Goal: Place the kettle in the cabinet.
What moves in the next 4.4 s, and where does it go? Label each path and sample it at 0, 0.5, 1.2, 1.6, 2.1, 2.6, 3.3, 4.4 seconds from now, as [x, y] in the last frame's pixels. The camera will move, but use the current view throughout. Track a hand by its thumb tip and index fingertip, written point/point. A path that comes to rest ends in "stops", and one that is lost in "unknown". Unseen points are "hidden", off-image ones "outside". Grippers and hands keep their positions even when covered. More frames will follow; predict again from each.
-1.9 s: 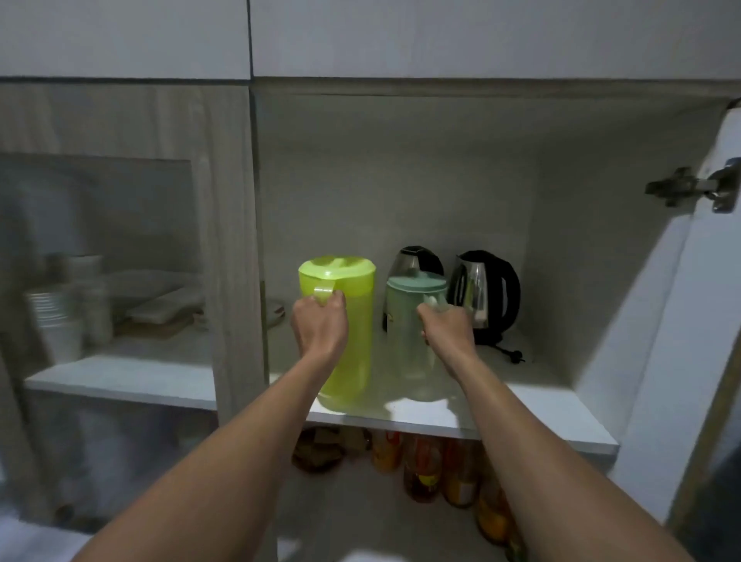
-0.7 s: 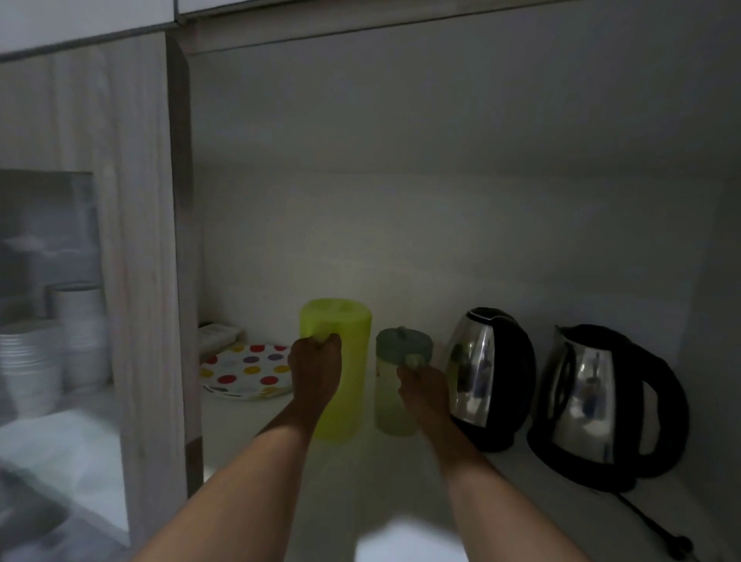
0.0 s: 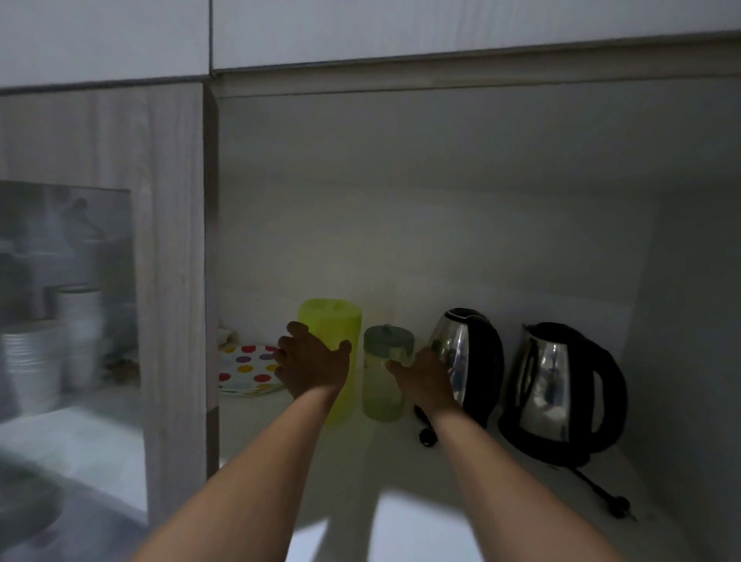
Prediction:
left hand: [348, 341]/[305, 335] [348, 400]/[330, 371] outside unknown
right hand: [387, 362]/[414, 361] [395, 412]/[414, 410] outside unknown

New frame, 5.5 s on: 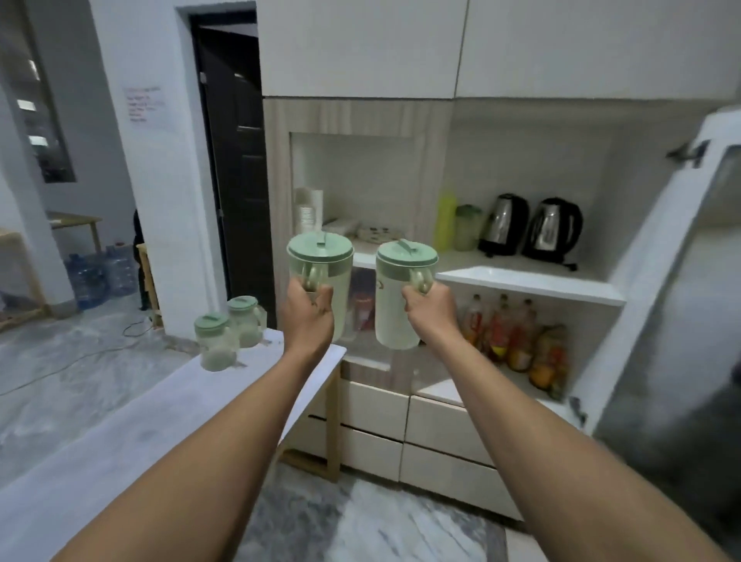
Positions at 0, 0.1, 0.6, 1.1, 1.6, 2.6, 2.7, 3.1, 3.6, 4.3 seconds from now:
clear jug with green lid: [321, 282] [357, 282] [485, 270] [491, 240] [483, 233] [471, 231] stops
clear jug with green lid: [403, 294] [442, 297] [559, 295] [553, 256] [532, 242] [504, 235] stops
left hand: [323, 284]/[321, 286] [360, 285]/[357, 285] [491, 265]/[488, 269] [499, 232]/[495, 234] [491, 224]/[488, 228] [477, 226]/[475, 229] [477, 225]/[474, 230] [481, 223]/[474, 228] [494, 216]/[476, 214] [447, 216]/[429, 212]
right hand: [407, 289]/[406, 298] [444, 291]/[444, 301] [570, 285]/[566, 297] [561, 246]/[557, 256] [539, 236]/[538, 241] [507, 225]/[505, 236] [508, 223]/[506, 236] [509, 229]/[509, 236] [515, 218]/[526, 223] [465, 219]/[476, 213]

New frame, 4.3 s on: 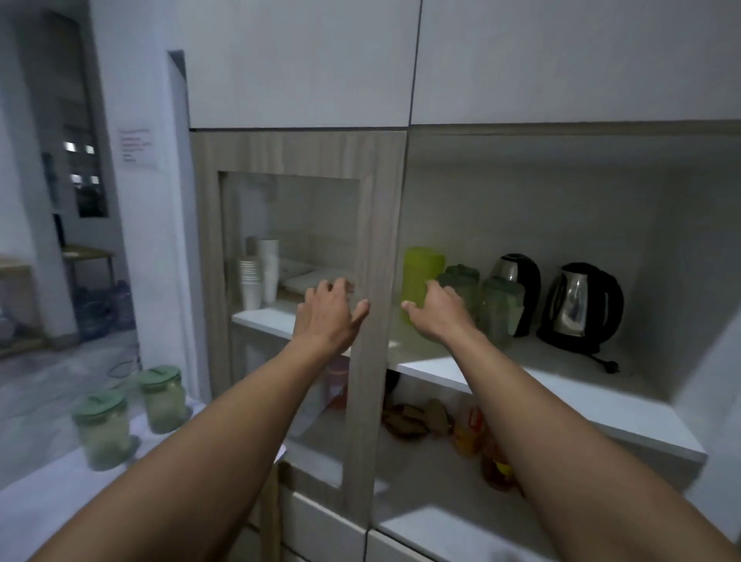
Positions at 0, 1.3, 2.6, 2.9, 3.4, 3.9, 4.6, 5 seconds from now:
clear jug with green lid: [103, 429] [103, 429] [97, 436] [78, 420] [71, 374] [123, 338] [241, 440] [392, 512]
clear jug with green lid: [163, 397] [163, 397] [160, 404] [151, 398] [153, 366] [211, 346] [377, 505] outside
left hand: [367, 299]/[346, 288] [99, 389]/[84, 380] [108, 412]/[106, 419] [84, 400]/[84, 409] [50, 357]/[52, 374] [81, 323]/[94, 339] [192, 434]/[222, 451] [380, 502]/[399, 521]
right hand: [404, 301]/[428, 291] [152, 376]/[170, 360] [163, 397]/[166, 400] [155, 390]/[157, 393] [149, 361]/[146, 366] [201, 338]/[206, 349] [388, 510]/[380, 529] outside

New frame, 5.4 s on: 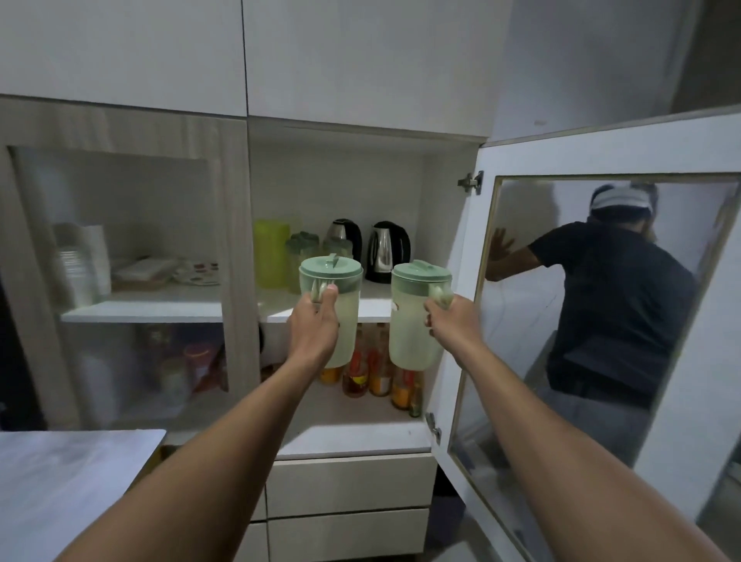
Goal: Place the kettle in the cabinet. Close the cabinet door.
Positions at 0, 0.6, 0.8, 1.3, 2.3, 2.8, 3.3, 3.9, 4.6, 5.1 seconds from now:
clear jug with green lid: [331, 308] [348, 271] [357, 269] [376, 263] stops
clear jug with green lid: [418, 315] [409, 275] [407, 271] [411, 268] [408, 262] [402, 267] stops
wood-framed glass cabinet door: [585, 342] [585, 342] [585, 342] [585, 342] [585, 342] [585, 342] [585, 342] [585, 342] [546, 305] [521, 329]
left hand: [330, 282]/[335, 301] [346, 251]/[348, 268] [357, 250]/[358, 262] [377, 247]/[378, 263] [379, 250]/[365, 259] [385, 228]/[374, 229] [410, 222]/[403, 215] [604, 170]/[602, 155] outside/[734, 107] [622, 11]/[643, 64]
right hand: [429, 301]/[426, 311] [416, 268]/[414, 274] [414, 265]/[413, 271] [416, 261]/[414, 267] [407, 257]/[414, 262] [413, 242]/[425, 236] [452, 240]/[473, 222] [714, 152]/outside outside outside/[667, 84]

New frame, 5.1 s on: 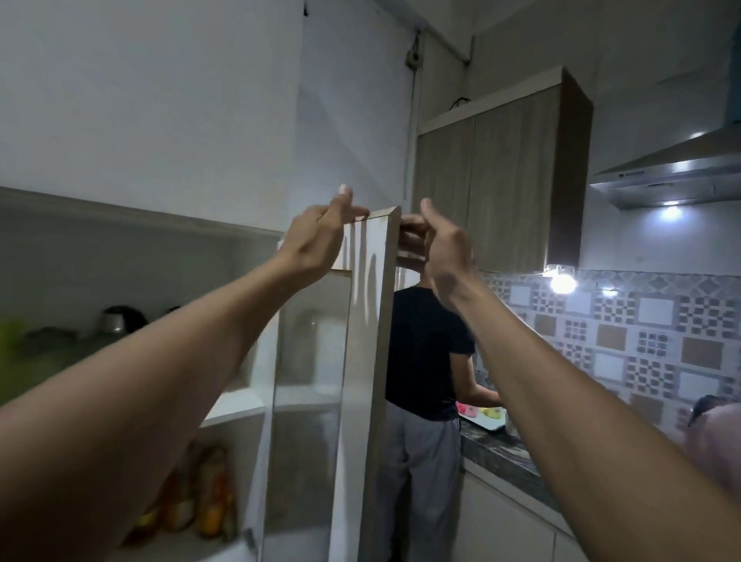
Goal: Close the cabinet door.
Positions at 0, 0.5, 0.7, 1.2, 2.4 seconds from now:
wood-framed glass cabinet door: [330, 406] [207, 415] [167, 414] [153, 390] [173, 379]
left hand: [349, 184]/[371, 213] [118, 202]/[106, 167] [13, 229]/outside outside [33, 265]/[6, 232]
right hand: [424, 203]/[385, 230] [140, 229]/[128, 231] [74, 240]/[103, 217] [94, 257]/[123, 226] [106, 274]/[123, 240]

